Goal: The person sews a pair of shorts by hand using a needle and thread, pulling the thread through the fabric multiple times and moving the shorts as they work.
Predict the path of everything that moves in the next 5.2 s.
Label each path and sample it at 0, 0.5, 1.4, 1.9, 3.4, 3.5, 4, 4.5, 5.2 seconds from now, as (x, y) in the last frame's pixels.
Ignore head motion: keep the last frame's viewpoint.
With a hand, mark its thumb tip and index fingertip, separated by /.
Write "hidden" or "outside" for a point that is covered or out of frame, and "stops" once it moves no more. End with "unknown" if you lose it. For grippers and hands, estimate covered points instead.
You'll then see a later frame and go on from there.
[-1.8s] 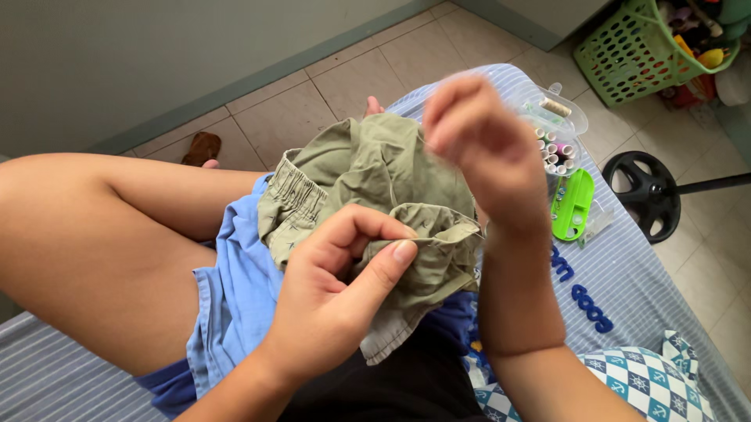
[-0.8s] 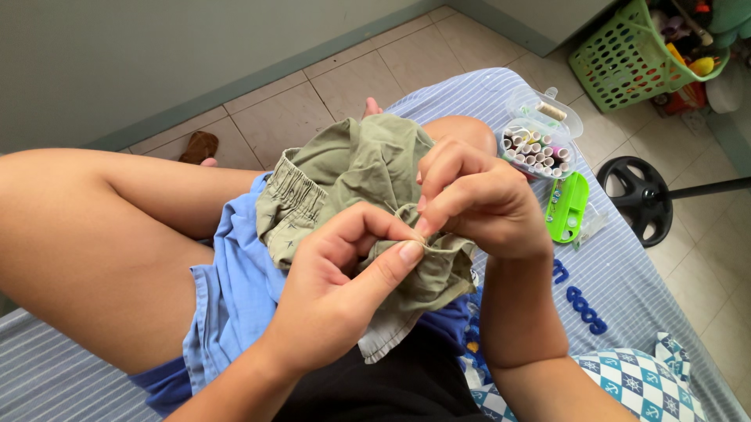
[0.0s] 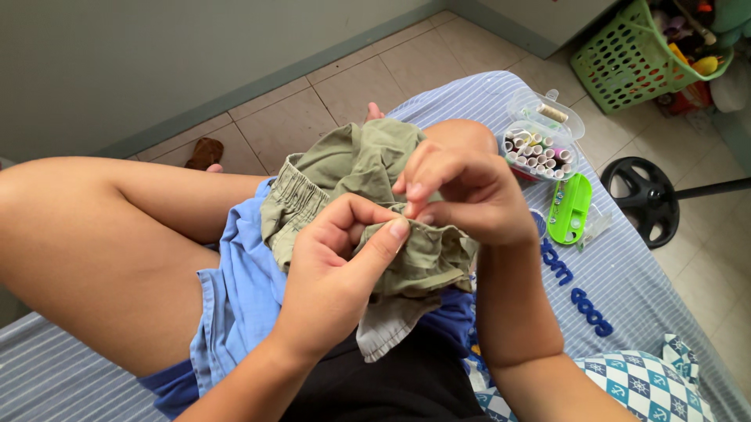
sewing needle with thread: (410, 220) (491, 277) (439, 231) (420, 214) (415, 227) (412, 225) (419, 237) (408, 233) (440, 84)
left hand: (398, 229)/(395, 230) (381, 210)/(375, 212) (371, 194)/(368, 190) (383, 223)/(383, 218) (395, 230)/(384, 220) (409, 239)/(399, 231) (409, 262)/(412, 247) (401, 247)/(401, 233) (394, 237)/(396, 226)
right hand: (414, 222)/(415, 199) (483, 265)/(472, 254) (686, 203)/(670, 203) (431, 222)/(432, 214) (427, 228)/(435, 221) (417, 228)/(423, 225) (432, 232)/(418, 229) (420, 237)/(419, 234) (450, 90)/(440, 99)

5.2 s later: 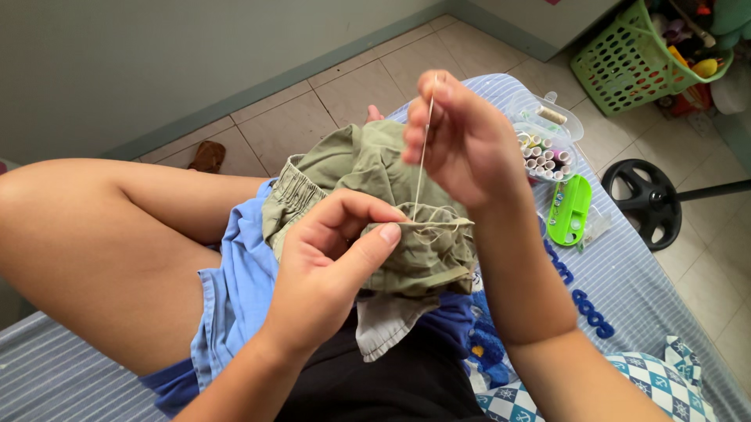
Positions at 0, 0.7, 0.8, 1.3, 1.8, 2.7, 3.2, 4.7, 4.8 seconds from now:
sewing needle with thread: (435, 82) (440, 53) (441, 53) (429, 120) (412, 215) (413, 226) (406, 215) hidden hidden
left hand: (390, 233)/(392, 222) (390, 237)/(392, 226) (390, 234)/(390, 225) (393, 231)/(398, 222) (392, 235)/(393, 223) (398, 235)/(399, 223) (395, 224)/(392, 213) (396, 216)/(390, 220) (395, 213)/(386, 216)
right hand: (445, 88)/(436, 97) (439, 47)/(434, 54) (441, 48)/(435, 56) (441, 116)/(435, 112) (425, 213)/(426, 206) (423, 221)/(422, 220) (416, 215)/(418, 216) outside/(721, 188) outside/(731, 211)

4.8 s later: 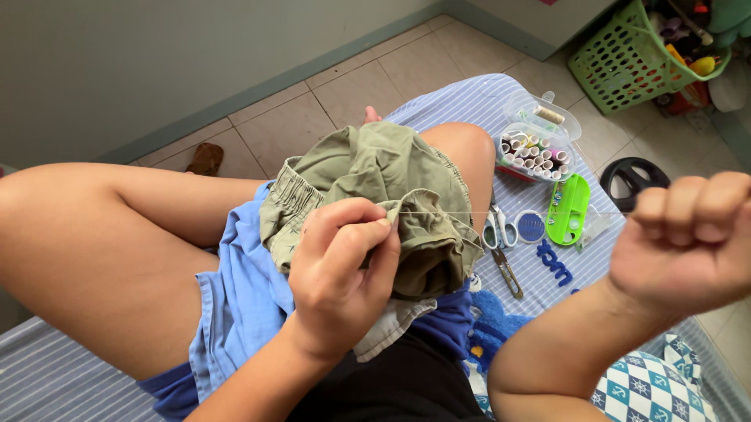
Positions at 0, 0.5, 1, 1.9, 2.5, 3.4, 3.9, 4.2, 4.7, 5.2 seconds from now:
sewing needle with thread: hidden hidden (415, 217) (411, 212) (411, 226) (422, 232) (412, 224) (429, 179) (478, 84) (495, 84)
left hand: (392, 222)/(383, 226) (388, 221)/(375, 209) (382, 225)/(380, 215) (390, 232)/(380, 220) (394, 233)/(382, 220) (397, 244)/(406, 228) (406, 235)/(398, 222) (402, 238)/(405, 230) (395, 246)/(408, 244) (398, 252)/(410, 247)
right hand: outside/(728, 218) (631, 200)/(610, 199) (427, 227)/(425, 217) (420, 214)/(424, 206) (424, 229)/(431, 220) (439, 239)/(430, 219) (426, 214)/(421, 214) (434, 165)/(426, 166) (487, 91)/(473, 91) (497, 88)/(485, 90)

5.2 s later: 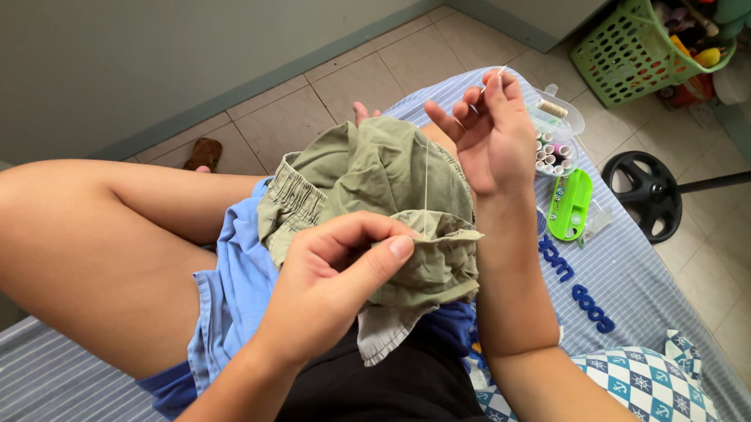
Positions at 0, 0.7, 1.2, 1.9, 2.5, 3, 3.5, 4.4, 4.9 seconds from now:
sewing needle with thread: (499, 73) (406, 231) (414, 234) (411, 213) hidden hidden hidden hidden (471, 228)
left hand: (398, 248)/(411, 242) (396, 247)/(395, 240) (403, 236)/(401, 235) (403, 233)/(400, 224) (397, 225)/(393, 220) (396, 216)/(385, 210) (384, 207)/(364, 210) (378, 204)/(355, 206) (424, 235)/(420, 212)
right hand: (501, 77)/(489, 79) (422, 230)/(417, 222) (418, 228)/(421, 227) (428, 219)/(425, 216) (448, 235)/(449, 210) (437, 223)/(455, 211) (691, 178)/(650, 183) (675, 198)/(652, 199) (478, 235)/(481, 233)

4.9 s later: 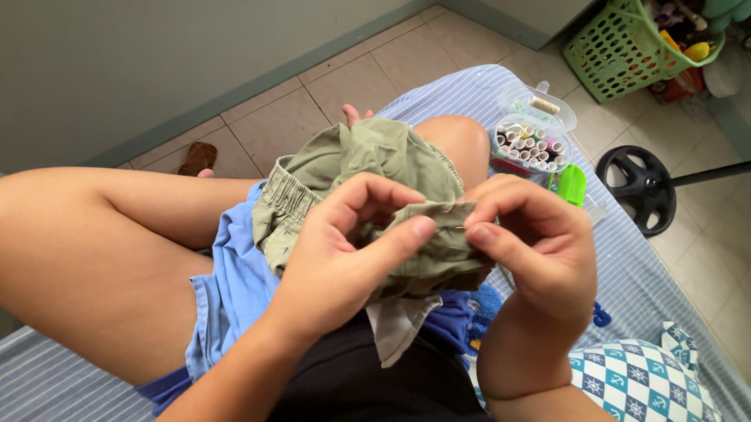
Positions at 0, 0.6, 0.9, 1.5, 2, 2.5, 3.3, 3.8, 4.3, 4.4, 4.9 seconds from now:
sewing needle with thread: (467, 224) (438, 219) (429, 211) (428, 217) (439, 236) (476, 74) (442, 151) (417, 207) (419, 221) (419, 222) (406, 208)
left hand: (421, 232)/(417, 210) (410, 235)/(400, 222) (427, 234)/(418, 221) (423, 236)/(415, 223) (433, 255)/(441, 236) (415, 244)/(412, 236) (412, 240)/(413, 226) (407, 240)/(413, 228) (406, 239)/(412, 228) (408, 239)/(410, 228) (396, 225)/(396, 219)
right hand: (474, 231)/(477, 229) (445, 227)/(455, 219) (431, 216)/(441, 214) (434, 220)/(443, 216) (455, 235)/(451, 232) (488, 73)/(473, 79) (479, 100)/(477, 92) (432, 203)/(429, 199) (426, 216)/(426, 212) stops

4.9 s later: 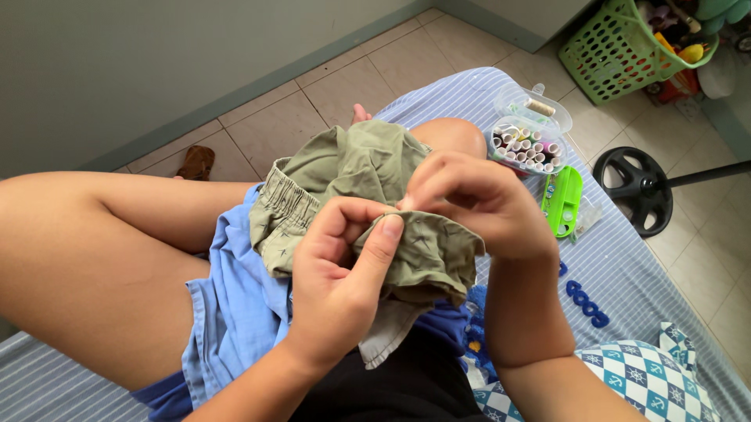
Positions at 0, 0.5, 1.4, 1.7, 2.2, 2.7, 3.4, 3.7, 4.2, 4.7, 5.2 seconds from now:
sewing needle with thread: (401, 210) (408, 204) hidden hidden hidden (423, 220) (413, 210) (409, 216) (424, 224) (441, 233) (440, 201)
left hand: (392, 227)/(392, 221) (392, 216)/(389, 213) (396, 210)/(382, 204) (380, 196)/(367, 192) (384, 204)/(381, 195) (391, 232)/(395, 214) (404, 225)/(397, 216) (400, 227)/(394, 218) (405, 242)/(412, 222) (426, 267)/(442, 248) (429, 269)/(440, 252)
right hand: (424, 216)/(420, 212) (435, 236)/(430, 208) (674, 201)/(649, 192) outside/(732, 257) (662, 232)/(654, 213) (429, 228)/(434, 223) (423, 215)/(432, 211) (423, 217)/(429, 208) (437, 234)/(443, 215) (444, 227)/(441, 215) (443, 207)/(439, 213)

